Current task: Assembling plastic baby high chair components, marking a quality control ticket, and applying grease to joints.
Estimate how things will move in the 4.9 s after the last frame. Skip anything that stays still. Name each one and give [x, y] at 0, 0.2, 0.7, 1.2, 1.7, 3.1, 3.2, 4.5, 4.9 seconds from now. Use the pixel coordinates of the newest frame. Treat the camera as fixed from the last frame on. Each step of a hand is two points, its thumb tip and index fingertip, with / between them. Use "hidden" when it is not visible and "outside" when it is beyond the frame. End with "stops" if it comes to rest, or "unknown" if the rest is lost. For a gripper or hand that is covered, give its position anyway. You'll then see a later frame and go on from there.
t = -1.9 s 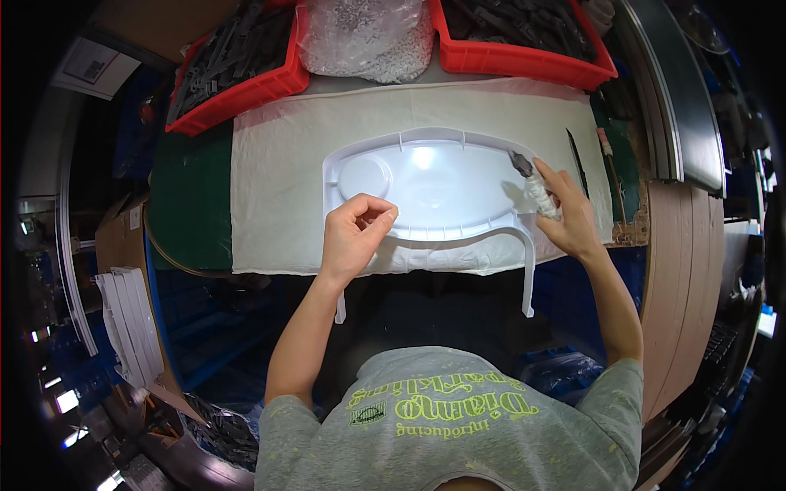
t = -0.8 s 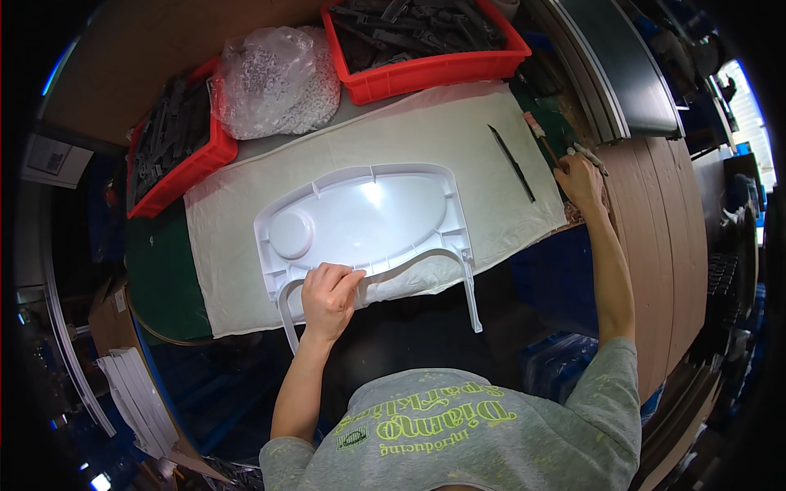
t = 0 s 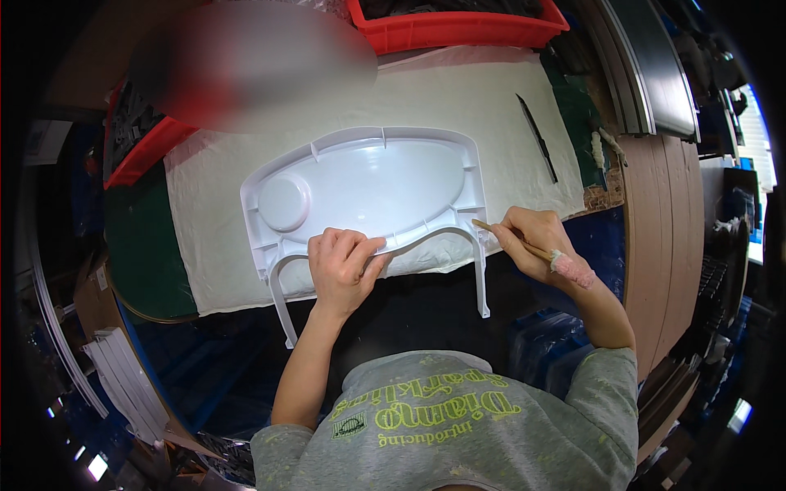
white plastic high chair tray: [365, 190] [365, 191] [366, 191] [368, 187] [369, 187] [371, 190] [369, 189] [323, 381] [262, 318]
wooden stick with pink swab: [540, 253] [542, 243] [544, 245] [552, 197] [527, 214] [556, 193] [551, 191] [424, 425] [452, 361]
left hand: [381, 255]/[379, 241] [380, 255]/[379, 242] [378, 255]/[379, 245] [380, 253]/[380, 243] [387, 250]/[385, 243] [334, 265]/[335, 266] [323, 254]/[341, 262] [284, 351]/[293, 337] [215, 304]/[224, 288]
right hand: [496, 229]/[513, 237] [495, 230]/[515, 235] [501, 231]/[509, 238] [544, 205]/[558, 211] [494, 228]/[500, 222] [546, 209]/[544, 202] [537, 209]/[536, 201] [424, 414]/[428, 406] [434, 338]/[437, 328]

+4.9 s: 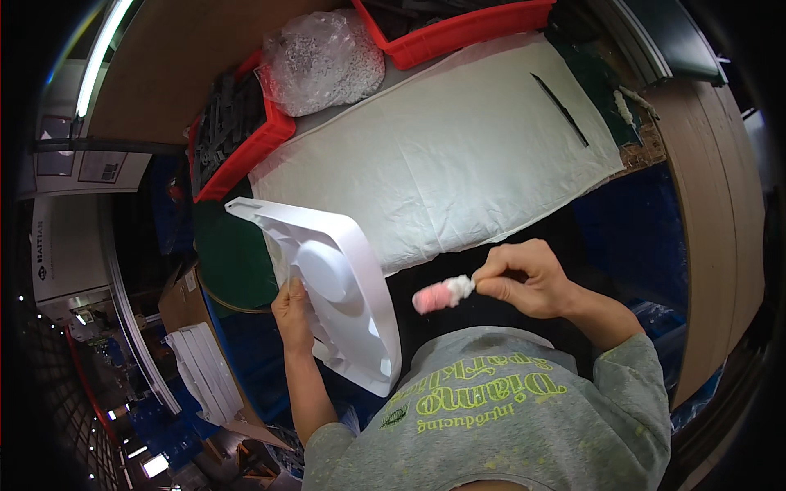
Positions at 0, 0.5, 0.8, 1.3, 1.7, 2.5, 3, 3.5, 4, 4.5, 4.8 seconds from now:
white plastic high chair tray: [338, 295] [385, 183] stops
wooden stick with pink swab: [476, 284] [582, 90] [583, 105] stops
slim black utility knife: [561, 109] [561, 109] [559, 99] [518, 178] [516, 184] [522, 186] [519, 191] [527, 214] [501, 187] [518, 192] [478, 189]
left hand: [296, 279]/[306, 269] [369, 221]/[374, 217] [368, 252]/[369, 244] [431, 226]/[420, 222] [433, 224]/[422, 226] [432, 223]/[420, 227] [431, 224]/[420, 227] [431, 223]/[420, 225] [433, 223]/[422, 224] stops
right hand: [478, 287]/[481, 278] [567, 104]/[565, 92] [562, 104]/[562, 99] [516, 179]/[517, 178] [513, 188]/[515, 189] [519, 191]/[519, 192] [513, 194]/[515, 195] [521, 213]/[523, 215] [490, 200]/[503, 197] [517, 198]/[519, 188] [496, 200]/[496, 187]

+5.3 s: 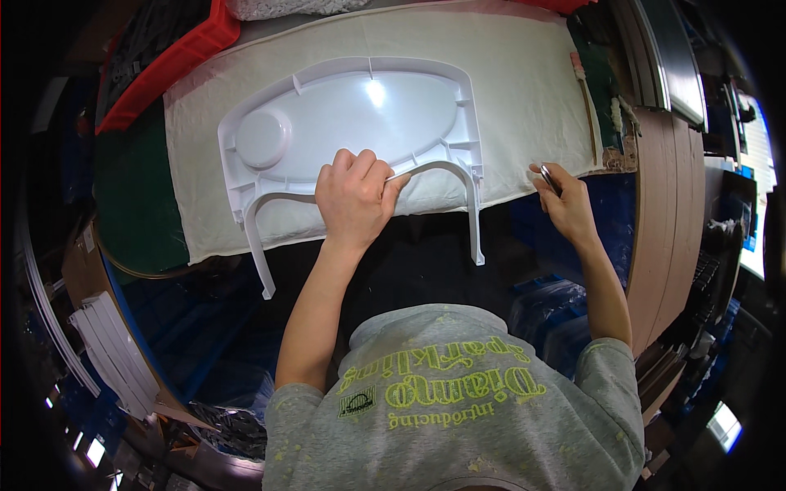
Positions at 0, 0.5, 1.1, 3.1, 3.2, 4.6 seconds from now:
white plastic high chair tray: [350, 122] [350, 121] [346, 121] hidden [345, 122] [345, 149]
slim black utility knife: [550, 182] [500, 167] [534, 172] [544, 156] [550, 152] [581, 169]
right hand: [534, 184]/[532, 174] [480, 173]/[491, 170] [526, 178]/[516, 160] [533, 159]/[517, 142] [533, 160]/[531, 145] [577, 170]/[563, 152]

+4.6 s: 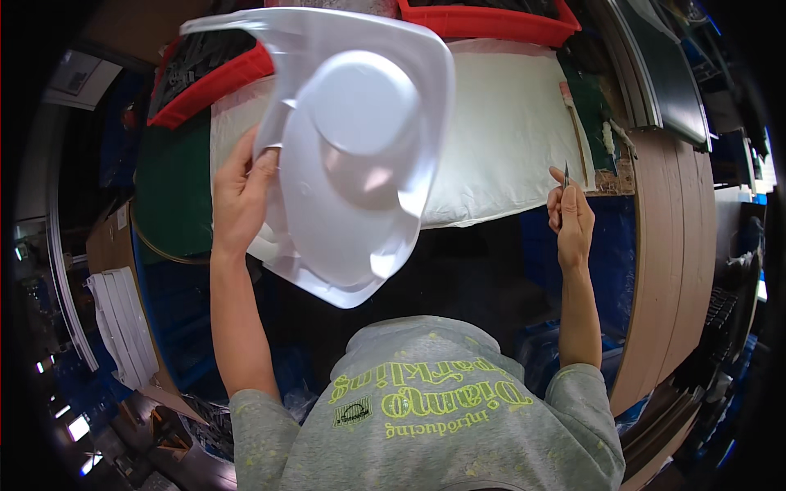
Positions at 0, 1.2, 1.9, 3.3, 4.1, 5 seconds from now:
white plastic high chair tray: [350, 160] [358, 220] [358, 220] [357, 223] [380, 189] [380, 192]
slim black utility knife: [566, 184] [496, 173] [494, 172] [470, 189] hidden [549, 114]
left hand: [277, 153]/[284, 127] [388, 170]/[377, 168] [386, 170]/[377, 168] [390, 170]/[380, 169] [411, 135]/[404, 133] [205, 66]/[203, 59]
right hand: [561, 184]/[549, 171] [476, 172]/[479, 176] [481, 174]/[480, 176] [451, 193]/[459, 164] [516, 69]/[523, 46] [501, 0]/[505, 6]

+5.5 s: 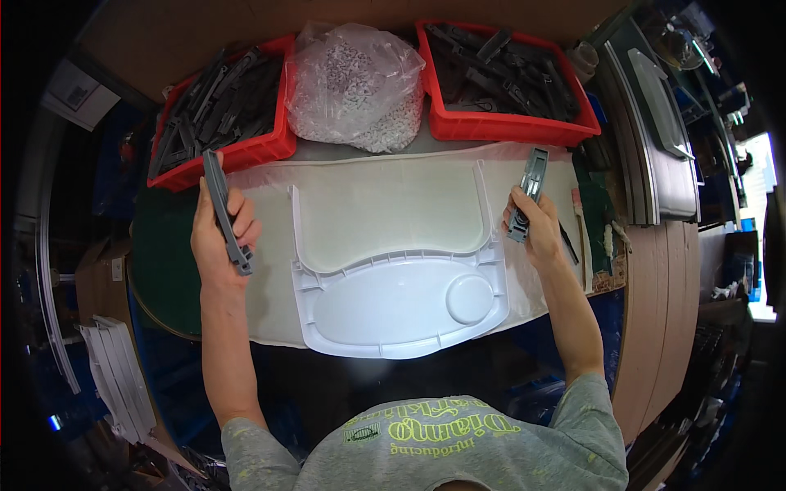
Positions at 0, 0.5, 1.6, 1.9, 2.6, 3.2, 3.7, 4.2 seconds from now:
white plastic high chair tray: [400, 301] [400, 301] [403, 297] [400, 286] [409, 300] [192, 370] [93, 382] [114, 382]
gray plastic latch bar: [225, 212] [275, 283] [293, 219] [236, 229] [238, 290] [282, 399] hidden [109, 423]
gray plastic latch bar: [528, 194] [480, 193] [497, 189] [572, 189] [586, 254] hidden hidden hidden
left hand: [208, 178]/[229, 152] [272, 256]/[285, 234] [300, 228]/[287, 207] [261, 214]/[262, 222] [240, 292]/[252, 234] [213, 416]/[196, 405] [104, 442]/[101, 432] [119, 427]/[118, 424]
right hand: [517, 187]/[511, 194] [472, 201]/[489, 197] [490, 190]/[497, 182] [538, 177]/[534, 179] [618, 227]/[575, 182] [484, 241]/[474, 216] [473, 255]/[464, 245] [385, 279]/[375, 272]

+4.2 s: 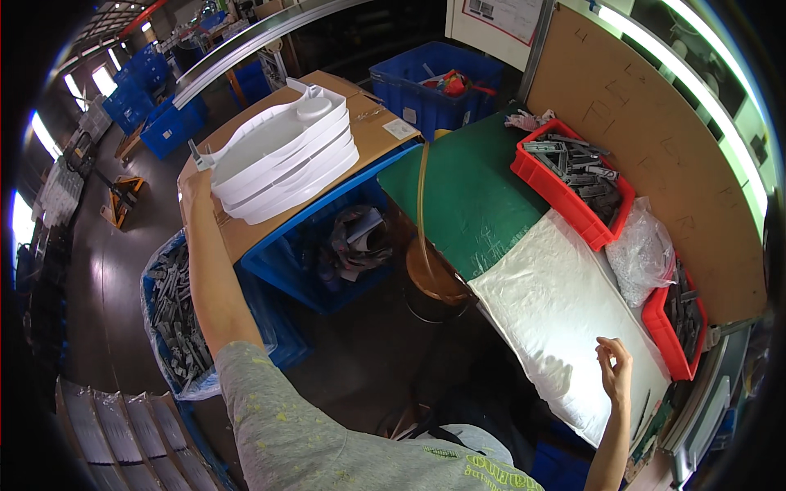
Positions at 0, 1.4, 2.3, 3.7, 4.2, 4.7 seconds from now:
white plastic high chair tray: hidden [690, 440] [592, 394] [600, 362] [592, 360] [585, 356]
cutting pliers with white wrapped handles: [648, 437] [648, 437] [648, 437] [648, 437] [653, 426] [595, 389]
left hand: [200, 169]/[199, 167] [569, 340]/[573, 332] [556, 314]/[559, 323] [555, 349]/[567, 344] [560, 387]/[573, 382] [559, 388]/[571, 383]
right hand: [597, 348]/[596, 340] [673, 480]/[667, 480] [638, 434]/[629, 420] [637, 434]/[659, 426] [641, 428]/[656, 417] [596, 409]/[605, 373]

